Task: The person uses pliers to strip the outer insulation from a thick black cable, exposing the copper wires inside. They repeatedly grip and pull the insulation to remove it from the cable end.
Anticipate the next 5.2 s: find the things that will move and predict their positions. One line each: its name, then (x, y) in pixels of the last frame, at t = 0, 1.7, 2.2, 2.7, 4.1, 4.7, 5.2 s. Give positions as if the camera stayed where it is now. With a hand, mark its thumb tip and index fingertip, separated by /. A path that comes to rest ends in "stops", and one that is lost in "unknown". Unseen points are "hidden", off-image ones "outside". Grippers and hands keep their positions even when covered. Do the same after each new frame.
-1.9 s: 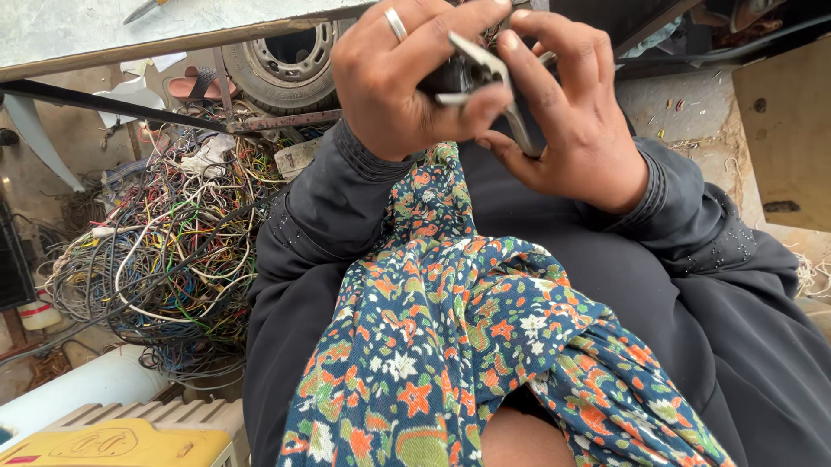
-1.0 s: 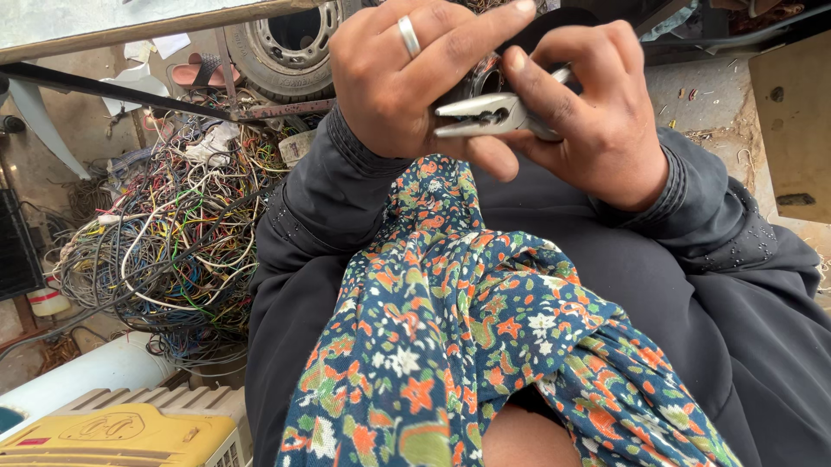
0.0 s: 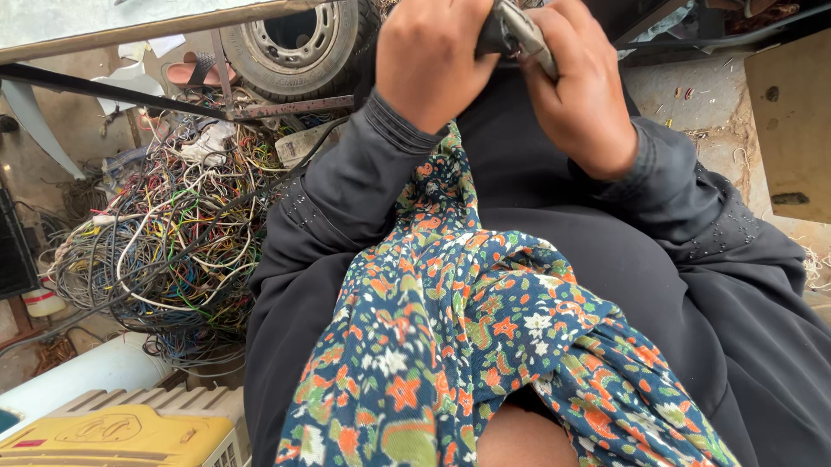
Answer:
silver metal pliers: (527, 36) (568, 57) (554, 58) (528, 53) (560, 54) (533, 56) (525, 54)
thick black cable piece with copper wire: (493, 31) hidden hidden hidden (501, 28) (477, 21) (497, 26)
right hand: (522, 60)/(526, 45) (553, 91)/(549, 25) (516, 141)/(546, 44) (505, 119)/(538, 53) (532, 121)/(551, 104) (517, 126)/(530, 64) (492, 130)/(517, 20)

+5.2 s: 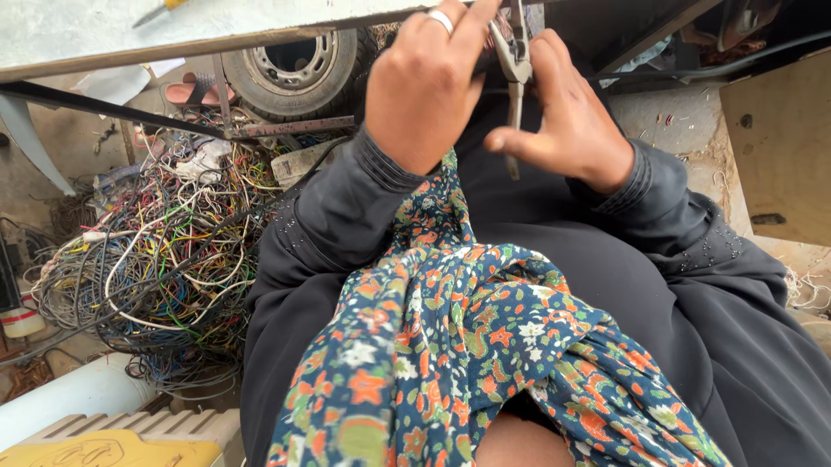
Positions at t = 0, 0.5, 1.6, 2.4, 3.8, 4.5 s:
silver metal pliers: (517, 73) (542, 69) (500, 78) (507, 87) (503, 38) (515, 32)
thick black cable piece with copper wire: (491, 47) (512, 44) (433, 9) (468, 45) (440, 12) (457, 28)
left hand: (481, 67)/outside (496, 72)/outside (478, 20)/outside (511, 84)/(489, 13) outside (479, 38)/(451, 6)
right hand: (486, 143)/(510, 41) (520, 127)/(535, 114) (501, 150)/(488, 87) (507, 136)/(514, 76) (504, 85)/(534, 21) (534, 73)/(537, 27)

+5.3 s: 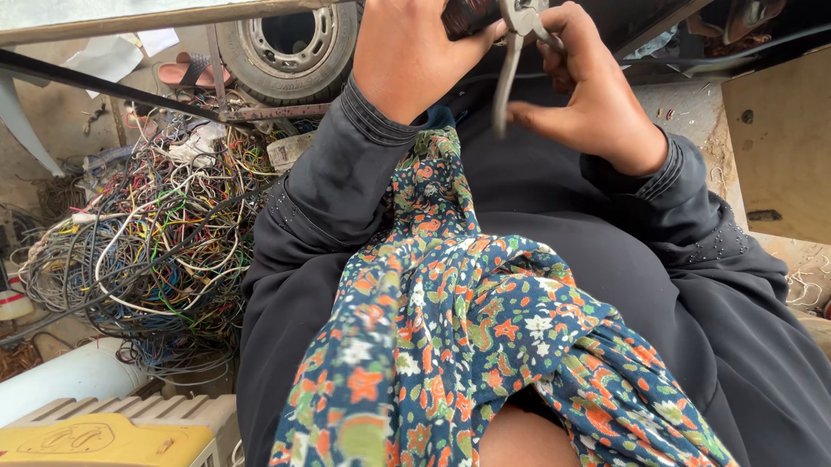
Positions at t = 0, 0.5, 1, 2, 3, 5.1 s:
silver metal pliers: (519, 31) (515, 59) (542, 55) (528, 50) (522, 46) (529, 18)
thick black cable piece with copper wire: (477, 22) (484, 29) (505, 35) (484, 20) (485, 14) (485, 12)
right hand: (514, 110)/(530, 36) (487, 138)/(525, 41) (523, 96)/(539, 67) (502, 125)/(543, 49) (517, 124)/(551, 27) (550, 84)/(543, 10)

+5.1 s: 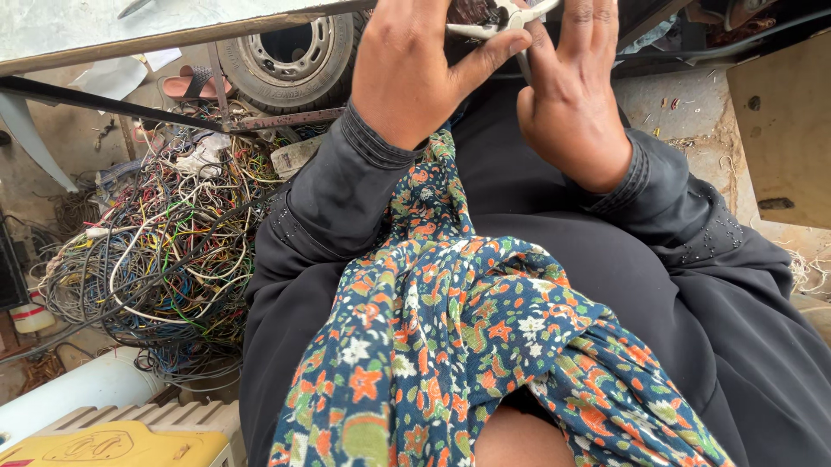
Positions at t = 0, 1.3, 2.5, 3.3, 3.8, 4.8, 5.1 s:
silver metal pliers: (517, 19) (528, 16) (521, 36) (521, 54) (527, 61) (522, 49) (516, 54)
thick black cable piece with copper wire: (469, 18) (474, 15) (443, 25) (452, 34) (454, 37) (434, 27) (441, 30)
left hand: (519, 43)/outside (512, 47)/outside (498, 66)/(473, 5) (506, 15)/(489, 4) (508, 24)/outside (488, 32)/(470, 10) (504, 39)/(472, 17)
right hand: (542, 84)/(530, 12) (515, 73)/(515, 31) (517, 133)/(516, 65) (486, 152)/(524, 83) (509, 118)/(537, 110) (509, 139)/(505, 87) (515, 124)/(508, 94)

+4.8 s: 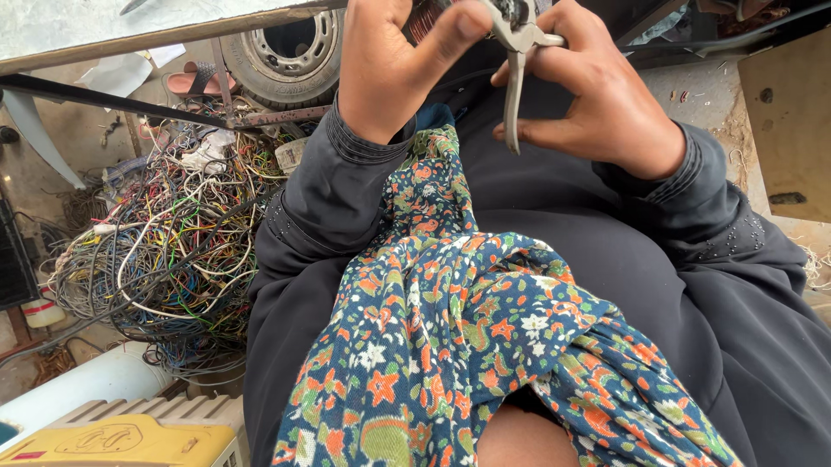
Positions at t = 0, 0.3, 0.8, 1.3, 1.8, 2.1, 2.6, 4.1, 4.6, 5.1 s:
silver metal pliers: (521, 42) (515, 46) (522, 60) (521, 64) (537, 64) (540, 56) (568, 44) (535, 44) outside (543, 48)
thick black cable piece with copper wire: (428, 21) (436, 24) (463, 28) (455, 21) (480, 20) (474, 34) (502, 42) (429, 34) (143, 20) (429, 34)
left hand: (484, 24)/(466, 3) (501, 31)/(469, 9) (520, 34)/outside (508, 24)/outside (465, 0)/(481, 14) outside/(477, 18) outside/(525, 22) (397, 2)/(446, 7) outside (442, 6)/outside
right hand: (509, 133)/(504, 81) (515, 119)/(507, 88) (492, 122)/(527, 103) (509, 127)/(521, 123) (531, 129)/(548, 146) (567, 121)/(579, 155) (593, 113)/(595, 146) (565, 126)/(558, 169) (671, 86)/(631, 121) (545, 131)/(523, 149)

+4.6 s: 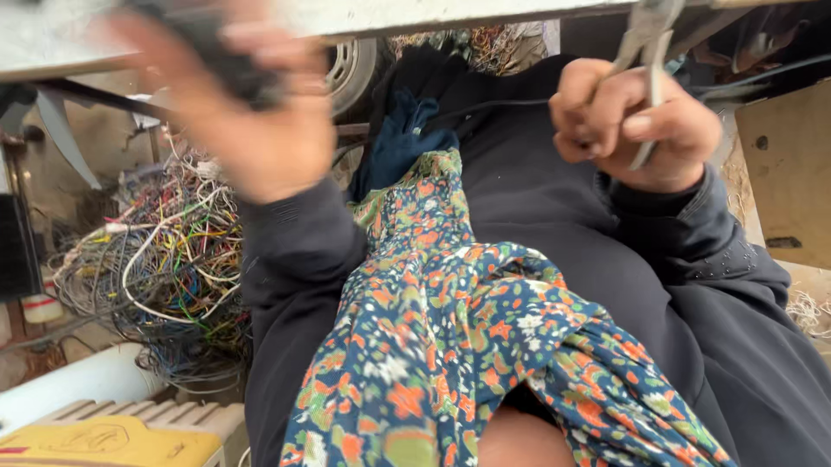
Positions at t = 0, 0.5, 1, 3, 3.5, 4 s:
silver metal pliers: (649, 36) (546, 87) (543, 89) (550, 66) (544, 65) (538, 66)
thick black cable piece with copper wire: (214, 49) (448, 71) (440, 66) hidden hidden hidden
left hand: (356, 37)/(337, 6) (461, 49)/(472, 42) (448, 38)/(453, 41) unknown
right hand: (656, 123)/(623, 152) (547, 157)/(527, 174) (515, 162)/(485, 108) (518, 99)/(502, 110) (514, 112)/(500, 116) (515, 125)/(496, 125)

